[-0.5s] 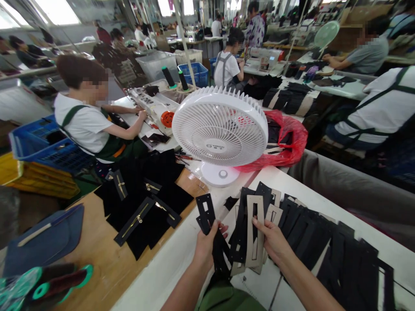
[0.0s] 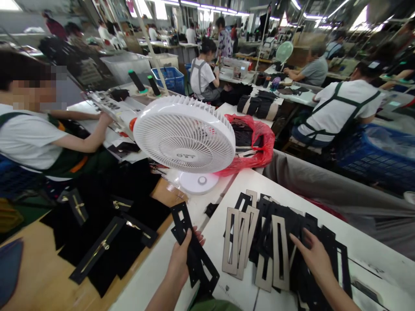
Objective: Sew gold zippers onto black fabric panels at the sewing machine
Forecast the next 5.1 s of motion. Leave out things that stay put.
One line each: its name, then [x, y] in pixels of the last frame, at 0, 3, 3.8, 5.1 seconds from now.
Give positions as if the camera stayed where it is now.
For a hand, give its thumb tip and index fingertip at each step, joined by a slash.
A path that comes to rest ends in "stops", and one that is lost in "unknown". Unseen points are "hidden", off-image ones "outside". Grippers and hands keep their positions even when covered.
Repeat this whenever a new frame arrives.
small bunch of black slotted strips: [193, 247] [229, 208] [171, 227] [176, 246]
bunch of mostly black slotted strips: hidden [241, 207] [197, 262] [192, 266]
left hand: [193, 230]/[195, 228] [234, 204]/[238, 205] [183, 224]/[186, 224] [192, 238]/[191, 238]
right hand: [291, 232]/[298, 227] [243, 221]/[233, 221] [195, 249]/[197, 245] [194, 244]/[199, 251]

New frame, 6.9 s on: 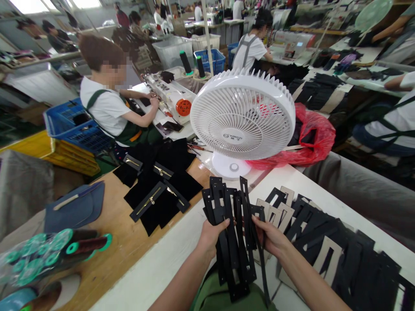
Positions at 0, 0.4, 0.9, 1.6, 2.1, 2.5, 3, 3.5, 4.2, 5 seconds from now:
small bunch of black slotted strips: [214, 220] [214, 220] [212, 206] [212, 209] [214, 218] [231, 228] [227, 225] [227, 221] [225, 218] [207, 208]
bunch of mostly black slotted strips: [239, 238] [239, 238] [239, 232] [244, 232] [286, 233] [310, 238] hidden hidden hidden hidden
bunch of black and beige slotted strips: hidden hidden hidden hidden [224, 227] [243, 231] [259, 228] [249, 231] [250, 236] [291, 244]
left hand: [233, 220]/[230, 216] [231, 221]/[227, 214] [232, 211]/[224, 204] [227, 208]/[221, 206] [223, 210]/[219, 211] [238, 220]/[238, 215] [236, 219]/[236, 216] [242, 220]/[240, 217] [232, 206]/[231, 205] [207, 197]/[209, 194]
right hand: [250, 218]/[248, 219] [251, 218]/[251, 219] [245, 221]/[245, 222] [250, 220]/[250, 221] [295, 225]/[297, 229] [295, 239]/[305, 226] [260, 225]/[255, 223] [252, 223]/[248, 219] [253, 230]/[250, 225] [297, 240]/[291, 233]

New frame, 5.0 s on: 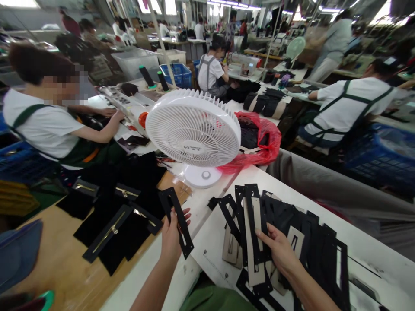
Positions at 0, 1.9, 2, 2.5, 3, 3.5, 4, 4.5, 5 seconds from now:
small bunch of black slotted strips: [176, 222] hidden hidden hidden [221, 187] [208, 216] [205, 257] [199, 249] [205, 249]
thick bunch of black slotted strips: hidden [247, 140] [248, 143] [253, 150] [262, 161] [229, 245] [234, 265] [242, 255] [224, 247]
right hand: [256, 232]/[254, 227] [249, 148]/[253, 143] [248, 151]/[251, 149] unknown

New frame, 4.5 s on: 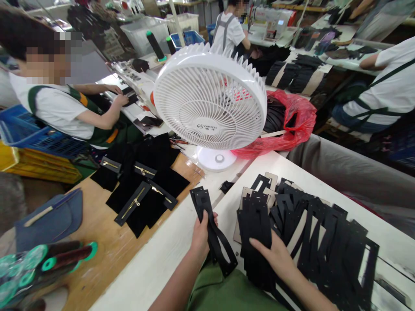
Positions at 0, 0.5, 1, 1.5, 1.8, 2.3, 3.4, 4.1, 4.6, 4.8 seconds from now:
small bunch of black slotted strips: [212, 230] [218, 231] [210, 225] [213, 220] [216, 214] [222, 214] [225, 215] [219, 216] [219, 221] [217, 218]
thick bunch of black slotted strips: [256, 242] [238, 232] [246, 235] [245, 235] [248, 235] [256, 236] [243, 227] [245, 225] [253, 222] [247, 228]
left hand: [208, 209]/[214, 214] [216, 215]/[239, 220] [225, 223]/[225, 217] [232, 219]/[224, 208] [237, 215]/[229, 206] [238, 214]/[232, 209] [242, 220]/[240, 213] [236, 215]/[231, 210] [225, 211]/[228, 210] [230, 215]/[229, 218]
right hand: [252, 240]/[251, 227] [241, 221]/[244, 216] [261, 218]/[253, 218] [254, 221]/[249, 220] [252, 222]/[248, 224] [264, 223]/[259, 224] [246, 225]/[247, 222] [254, 224]/[250, 216] [262, 222]/[259, 214] [257, 225]/[254, 216]

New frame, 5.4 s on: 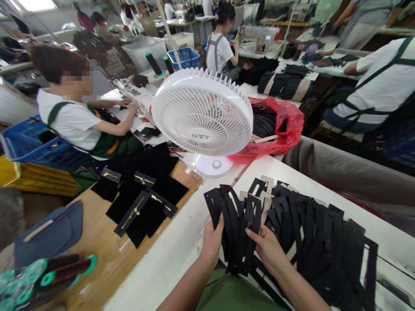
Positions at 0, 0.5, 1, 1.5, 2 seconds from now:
small bunch of black slotted strips: [215, 216] [224, 229] [215, 220] [219, 219] [212, 218]
thick bunch of black slotted strips: [243, 232] [243, 226] [244, 228] [251, 226] [258, 226]
left hand: [223, 215]/[228, 215] [229, 223]/[230, 220] [220, 215]/[222, 217] [233, 216]/[223, 213] [228, 213]/[218, 211]
right hand: [248, 229]/[247, 223] [247, 228]/[247, 219] [248, 227]/[248, 220] [257, 228]/[257, 221] [281, 226]/[277, 225]

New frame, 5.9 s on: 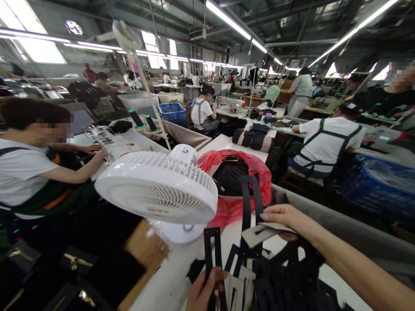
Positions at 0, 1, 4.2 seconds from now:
small bunch of black slotted strips: [214, 263] outside hidden
loose bunch of black and beige slotted strips: [276, 238] outside hidden
left hand: [217, 265]/[223, 266] outside outside
right hand: [260, 214]/[263, 221] outside outside

